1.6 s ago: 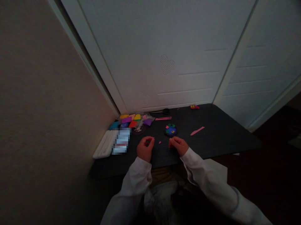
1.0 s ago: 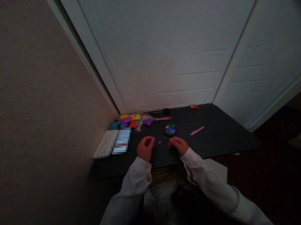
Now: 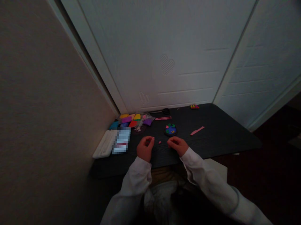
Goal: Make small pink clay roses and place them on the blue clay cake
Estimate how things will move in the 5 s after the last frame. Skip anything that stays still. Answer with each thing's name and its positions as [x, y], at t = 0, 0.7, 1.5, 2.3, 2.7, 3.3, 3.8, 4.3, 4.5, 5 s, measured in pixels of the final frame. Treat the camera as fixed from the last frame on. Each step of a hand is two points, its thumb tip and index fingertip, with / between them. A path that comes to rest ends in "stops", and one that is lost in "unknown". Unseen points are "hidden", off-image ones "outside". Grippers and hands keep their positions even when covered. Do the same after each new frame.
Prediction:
tiny pink clay petal: [168, 142] [166, 141] [168, 143] [169, 141] [168, 142] [167, 142] [166, 142] [166, 141] [167, 146] [172, 147]
right hand: [168, 142]/[168, 144] [168, 141]/[166, 142] [168, 142]/[170, 143] [169, 142]/[170, 141] [171, 139]/[169, 144] [170, 140]/[170, 144] [168, 142]/[166, 141] [167, 142]/[166, 143] [168, 145]/[168, 145] [172, 150]/[172, 144]

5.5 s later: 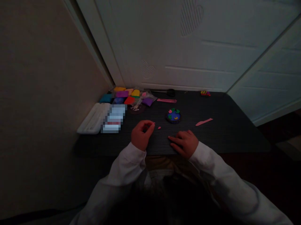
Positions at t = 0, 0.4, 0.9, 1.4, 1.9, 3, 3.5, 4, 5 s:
right hand: [173, 145]/[169, 137] [172, 145]/[170, 134] [172, 145]/[170, 134] [174, 143]/[171, 134] [173, 144]/[171, 134] [174, 142]/[171, 135] [177, 137]/[172, 133] [174, 141]/[170, 133] [172, 141]/[170, 134]

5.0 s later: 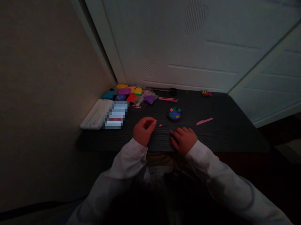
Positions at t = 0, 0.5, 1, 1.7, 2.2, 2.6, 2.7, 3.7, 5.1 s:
small pink clay rose: [161, 125] [161, 125] [161, 125] [161, 125] [161, 125] [162, 125] [166, 127] [176, 145] [182, 153]
tiny pink clay petal: hidden hidden [171, 131] [171, 131] [172, 131] [172, 131] [172, 130] [175, 128] [186, 144]
left hand: [156, 123]/[155, 121] [156, 123]/[155, 120] [155, 122]/[155, 121] [156, 124]/[156, 123] [162, 127]/[161, 126] [162, 127]/[163, 125] [164, 129]/[165, 126] [174, 149]/[173, 146] [179, 159]/[182, 154]
right hand: [172, 139]/[170, 132] [173, 139]/[170, 133] [177, 132]/[173, 131] [173, 131]/[172, 131] [174, 130]/[173, 130] [175, 129]/[173, 129] [174, 130]/[173, 129] [176, 127]/[176, 128] [189, 148]/[190, 148]

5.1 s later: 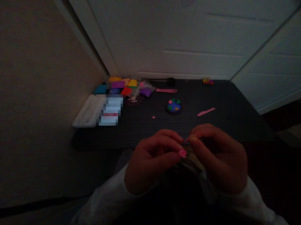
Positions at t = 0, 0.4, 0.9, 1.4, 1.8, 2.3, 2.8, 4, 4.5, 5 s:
small pink clay rose: [182, 154] [186, 150] [180, 147] [186, 158] [182, 154] [176, 143] [153, 117] [163, 136] [184, 178] [189, 182]
tiny pink clay petal: [187, 139] [184, 140] [183, 142] [189, 152] [186, 150] [183, 143] hidden [180, 121] [181, 126] [181, 126]
left hand: [180, 158]/[182, 153] [181, 153]/[184, 150] [177, 150]/[181, 147] [183, 161]/[187, 158] [180, 157]/[182, 153] [175, 147]/[177, 143] [151, 119]/[151, 117] [163, 140]/[161, 133] [183, 185]/[181, 169] [191, 194]/[184, 177]
right hand: [191, 144]/[191, 144] [187, 145]/[188, 143] [197, 142]/[193, 138] [194, 152]/[187, 149] [189, 162]/[184, 149] [187, 152]/[182, 144] [180, 126]/[181, 126] [182, 123]/[180, 120] stops

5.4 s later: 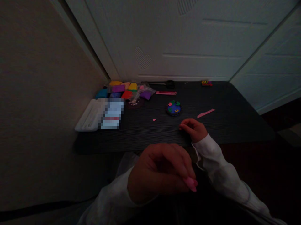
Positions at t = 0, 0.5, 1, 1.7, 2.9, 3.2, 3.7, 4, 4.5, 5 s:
small pink clay rose: [191, 184] [196, 185] [200, 185] [177, 145] [158, 122] stops
left hand: [191, 195]/[185, 180] [195, 194]/[193, 165] [188, 191]/[201, 191] [177, 150]/[173, 143] [157, 125]/[156, 121] stops

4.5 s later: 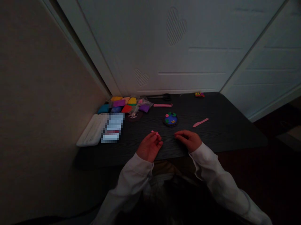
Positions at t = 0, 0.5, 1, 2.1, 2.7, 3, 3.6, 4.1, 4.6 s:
right hand: [177, 137]/[175, 134] [177, 137]/[176, 132] [176, 138]/[179, 138] [177, 136]/[175, 134] [175, 137]/[173, 134] [175, 138]/[172, 136] [174, 148]/[172, 138] [178, 144]/[174, 135] [178, 143]/[174, 136]

